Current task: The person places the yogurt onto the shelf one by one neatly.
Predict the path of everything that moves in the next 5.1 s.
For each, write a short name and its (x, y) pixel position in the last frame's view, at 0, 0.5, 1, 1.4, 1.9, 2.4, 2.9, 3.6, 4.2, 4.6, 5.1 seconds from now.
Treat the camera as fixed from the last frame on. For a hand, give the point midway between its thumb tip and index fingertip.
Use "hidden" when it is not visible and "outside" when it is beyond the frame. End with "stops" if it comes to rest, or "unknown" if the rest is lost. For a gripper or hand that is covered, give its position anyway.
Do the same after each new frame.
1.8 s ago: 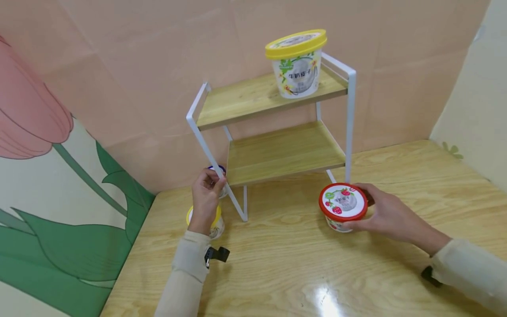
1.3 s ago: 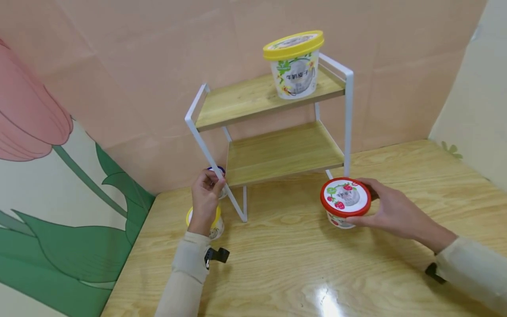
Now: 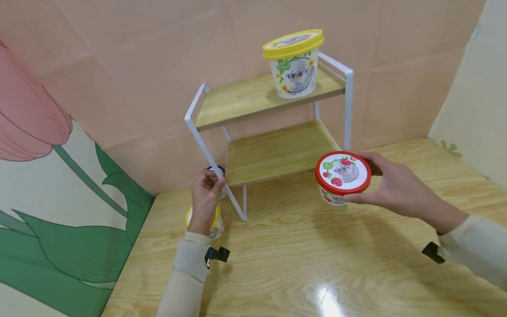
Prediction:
yogurt cup with red lid: (342, 177) (338, 164) (324, 162) (316, 157) (308, 153) (307, 150) (306, 149) (304, 144) stops
right hand: (357, 177) (351, 164) (336, 162) (328, 155) (323, 145) (327, 137) (321, 135) (320, 129) (321, 129) (324, 145) (357, 173)

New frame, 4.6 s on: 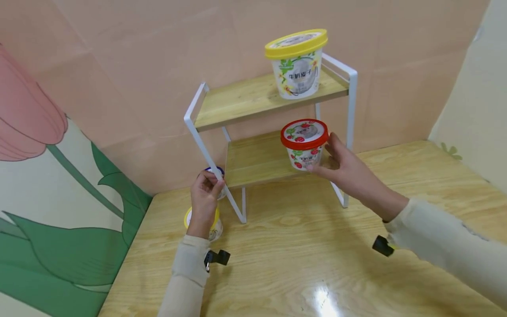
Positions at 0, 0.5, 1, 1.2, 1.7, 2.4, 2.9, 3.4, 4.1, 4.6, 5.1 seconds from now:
left hand: (230, 180) (231, 180) (231, 180) (231, 180) (231, 180) (233, 179) (210, 179) (202, 197) (208, 213) (208, 214) (215, 219)
right hand: (326, 147) (359, 175) (363, 171) (362, 166) (356, 142) (351, 151) stops

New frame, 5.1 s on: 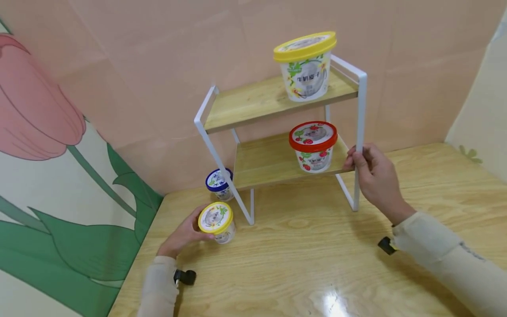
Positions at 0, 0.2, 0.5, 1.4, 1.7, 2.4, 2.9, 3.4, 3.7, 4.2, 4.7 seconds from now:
yogurt cup with yellow lid: (217, 223) (220, 223) (225, 225) (230, 226) (230, 227) (239, 232) (249, 235) (256, 232) (259, 232) (261, 231) (254, 227)
left hand: (223, 219) (226, 220) (230, 223) (234, 224) (235, 224) (245, 229) (255, 234) (260, 229) (264, 228) (266, 228) (258, 223)

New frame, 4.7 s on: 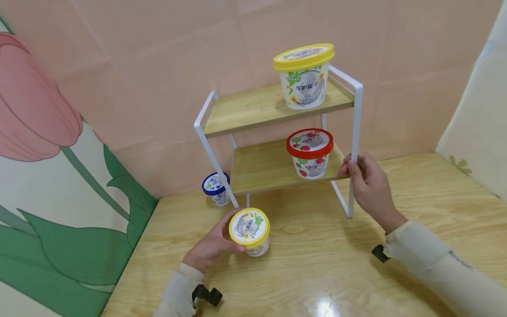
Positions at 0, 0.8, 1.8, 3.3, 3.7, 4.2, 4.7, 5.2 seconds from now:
yogurt cup with yellow lid: (250, 232) (241, 223) (235, 211) (225, 188) (218, 173) (214, 163) (208, 140) (215, 97)
left hand: (254, 228) (241, 217) (233, 198) (220, 178) (213, 161) (207, 149) (199, 127) (205, 88)

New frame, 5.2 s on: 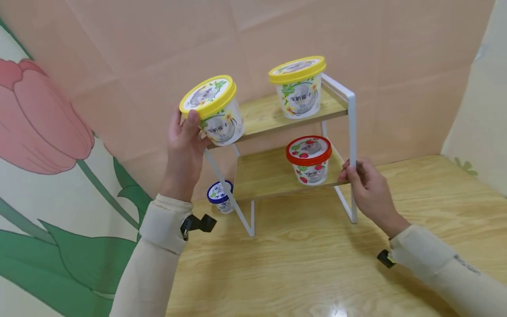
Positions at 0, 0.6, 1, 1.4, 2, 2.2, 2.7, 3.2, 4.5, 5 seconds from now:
yogurt cup with yellow lid: (213, 111) (232, 110) (234, 108) (237, 105) stops
left hand: (204, 103) (225, 99) (229, 92) (232, 89) (234, 89) (232, 87) (221, 101) (236, 140) (227, 193) (226, 190)

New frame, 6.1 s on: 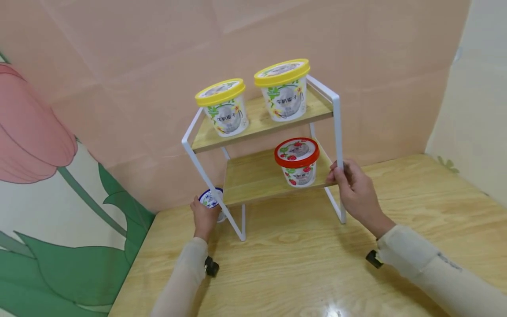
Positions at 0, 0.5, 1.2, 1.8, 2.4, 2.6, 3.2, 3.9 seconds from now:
yogurt cup with blue lid: (212, 204) (214, 212) (217, 227) (219, 239) (226, 247) (234, 248) (254, 245) (253, 246)
left hand: (217, 201) (222, 208) (226, 223) (228, 234) (236, 244) (244, 245) (262, 241) (254, 242)

